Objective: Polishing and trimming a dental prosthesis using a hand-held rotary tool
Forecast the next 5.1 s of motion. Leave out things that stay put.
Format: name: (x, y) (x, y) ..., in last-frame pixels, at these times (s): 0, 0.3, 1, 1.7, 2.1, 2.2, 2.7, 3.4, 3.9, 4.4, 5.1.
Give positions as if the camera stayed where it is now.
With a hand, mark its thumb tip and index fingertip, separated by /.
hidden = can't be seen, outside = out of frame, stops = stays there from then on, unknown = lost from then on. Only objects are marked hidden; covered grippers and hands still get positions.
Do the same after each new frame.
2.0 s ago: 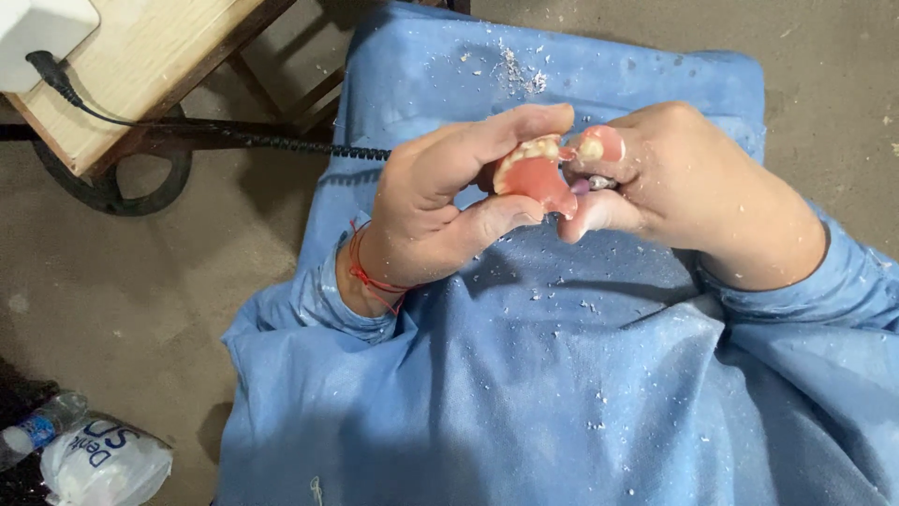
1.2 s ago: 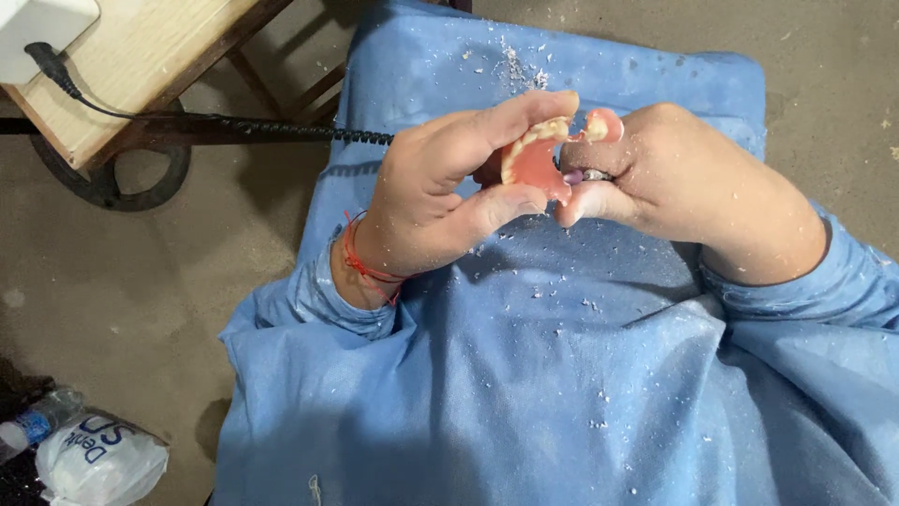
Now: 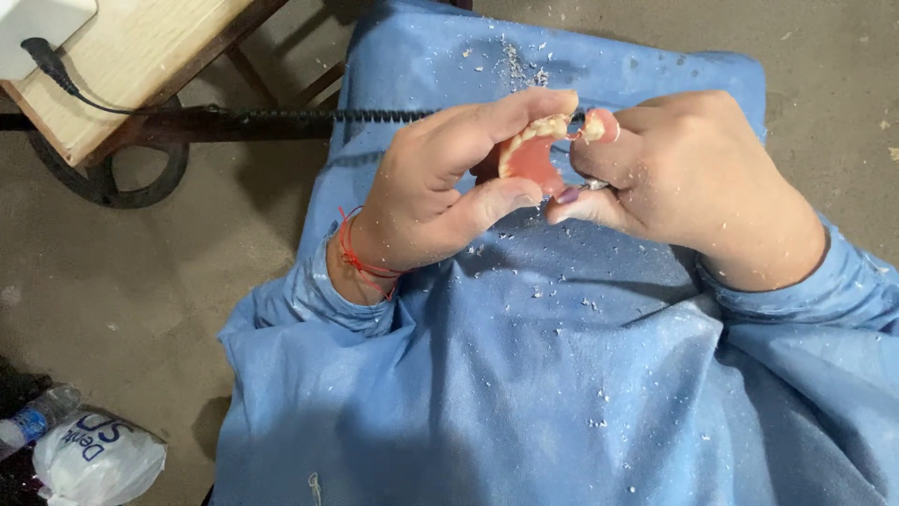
pink partial denture: (539, 153) (547, 164) (549, 139) (544, 127) (543, 135) (547, 139) (547, 132) (549, 138) (548, 139) (542, 127) (545, 127)
corded rotary tool with purple bur: (597, 186) (599, 167) (598, 150) (599, 135) (589, 145) (594, 153) (588, 140) (592, 146) (593, 149) (606, 128) (591, 139)
left hand: (537, 186)/(554, 103) (543, 190)/(560, 113) (551, 187)/(564, 83) (546, 169)/(559, 74) (548, 172)/(558, 82) (549, 179)/(557, 85) (550, 175)/(557, 83) (557, 179)/(560, 90) (555, 181)/(558, 91) (556, 170)/(556, 86) (556, 161)/(562, 84)
right hand: (548, 211)/(603, 162) (558, 225)/(580, 166) (568, 176)/(572, 130) (573, 172)/(575, 123) (565, 174)/(572, 137) (567, 173)/(579, 134) (561, 161)/(587, 131) (564, 166)/(589, 129) (559, 169)/(588, 136) (568, 167)/(587, 119) (565, 164)/(566, 132)

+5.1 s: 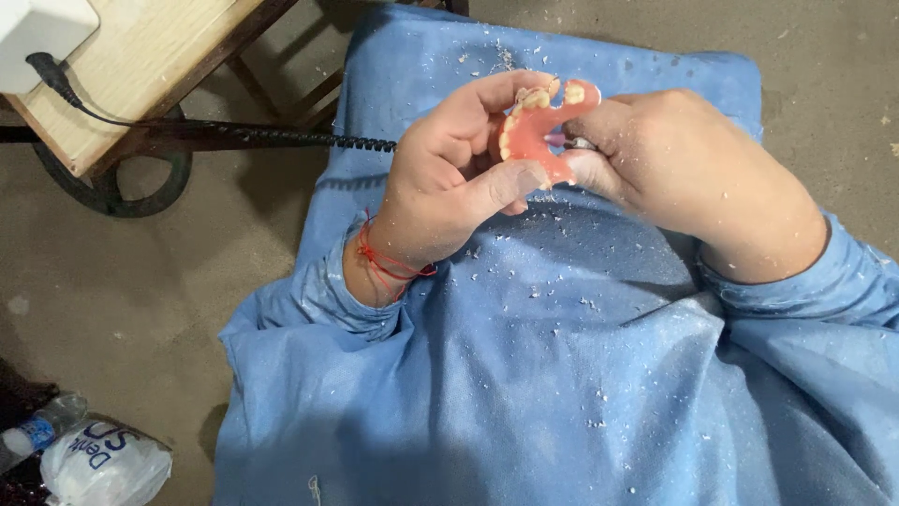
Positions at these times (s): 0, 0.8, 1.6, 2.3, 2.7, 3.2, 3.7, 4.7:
pink partial denture: (534, 132) (498, 136) (518, 171) (513, 150) (513, 145) (518, 150) (538, 163) (549, 186)
corded rotary tool with purple bur: (582, 143) (630, 114) (602, 142) (600, 139) (581, 141) (696, 67) (661, 164) (603, 188)
left hand: (545, 166)/(549, 90) (521, 145)/(504, 119) (531, 174)/(548, 160) (527, 157)/(531, 130) (533, 150)/(533, 116) (529, 156)/(527, 122) (548, 162)/(528, 146) (537, 173)/(569, 139)
right hand: (556, 168)/(558, 136) (583, 132)/(609, 113) (548, 182)/(604, 148) (551, 140)/(621, 137) (531, 139)/(612, 136) (651, 31)/(670, 88) (571, 187)/(567, 159) (595, 236)/(576, 190)

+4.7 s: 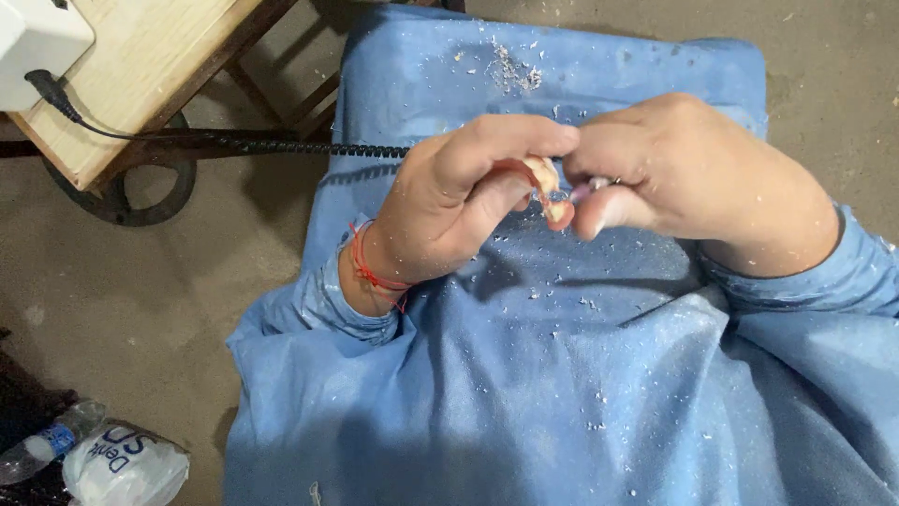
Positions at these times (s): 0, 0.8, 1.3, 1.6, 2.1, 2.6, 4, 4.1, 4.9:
pink partial denture: (541, 186) (547, 208) (542, 187) (536, 174) (534, 175) (538, 183) (498, 145) (498, 136) (492, 145)
corded rotary tool with purple bur: (598, 184) (581, 206) (585, 189) (586, 186) (578, 178) (584, 182) (602, 133) (628, 120) (588, 162)
left hand: (529, 172)/(560, 136) (533, 190)/(567, 175) (520, 171)/(558, 153) (507, 163)/(544, 140) (505, 162)/(541, 147) (514, 174)/(549, 151) (473, 152)/(504, 101) (472, 140)/(511, 91) (474, 137)/(496, 86)
right hand: (591, 234)/(572, 186) (566, 256)/(554, 226) (559, 232)/(589, 194) (554, 219)/(606, 187) (547, 214)/(588, 180) (562, 232)/(578, 181) (576, 155)/(583, 136) (596, 143)/(600, 148) (552, 197)/(601, 191)

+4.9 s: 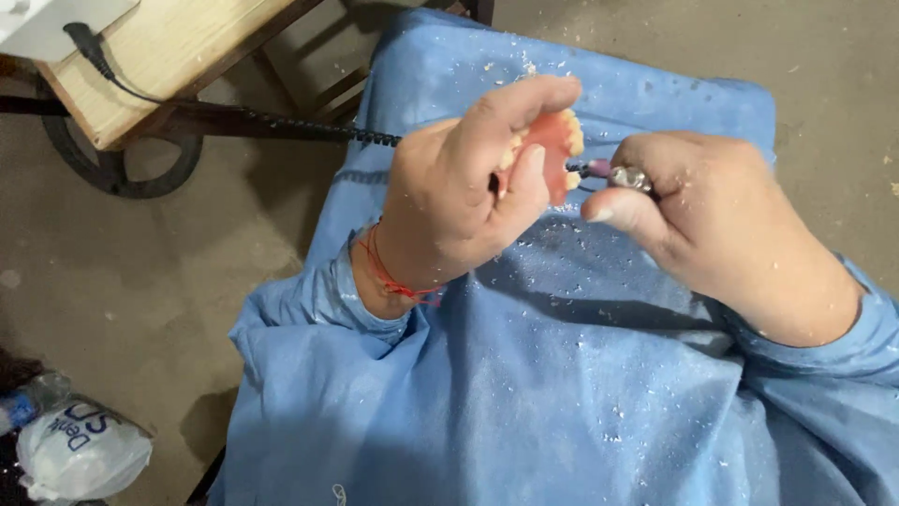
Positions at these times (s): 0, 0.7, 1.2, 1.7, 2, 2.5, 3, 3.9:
pink partial denture: (551, 150) (559, 136) (562, 134) (565, 132) (566, 133) (566, 131) (569, 132) (601, 143)
corded rotary tool with purple bur: (629, 179) (615, 162) (616, 166) (620, 163) (624, 162) (619, 158) (624, 156) (694, 140)
left hand: (531, 141)/(566, 93) (538, 142)/(573, 90) (528, 133)/(575, 92) (531, 137)/(580, 93) (534, 128)/(579, 92) (533, 143)/(583, 93) (544, 127)/(580, 93) (566, 152)/(591, 120)
right hand: (592, 208)/(636, 208) (578, 177)/(651, 193) (571, 177)/(661, 193) (574, 175)/(664, 188) (569, 175)/(666, 189) (572, 179)/(661, 189) (572, 177)/(656, 191) (624, 128)/(612, 140)

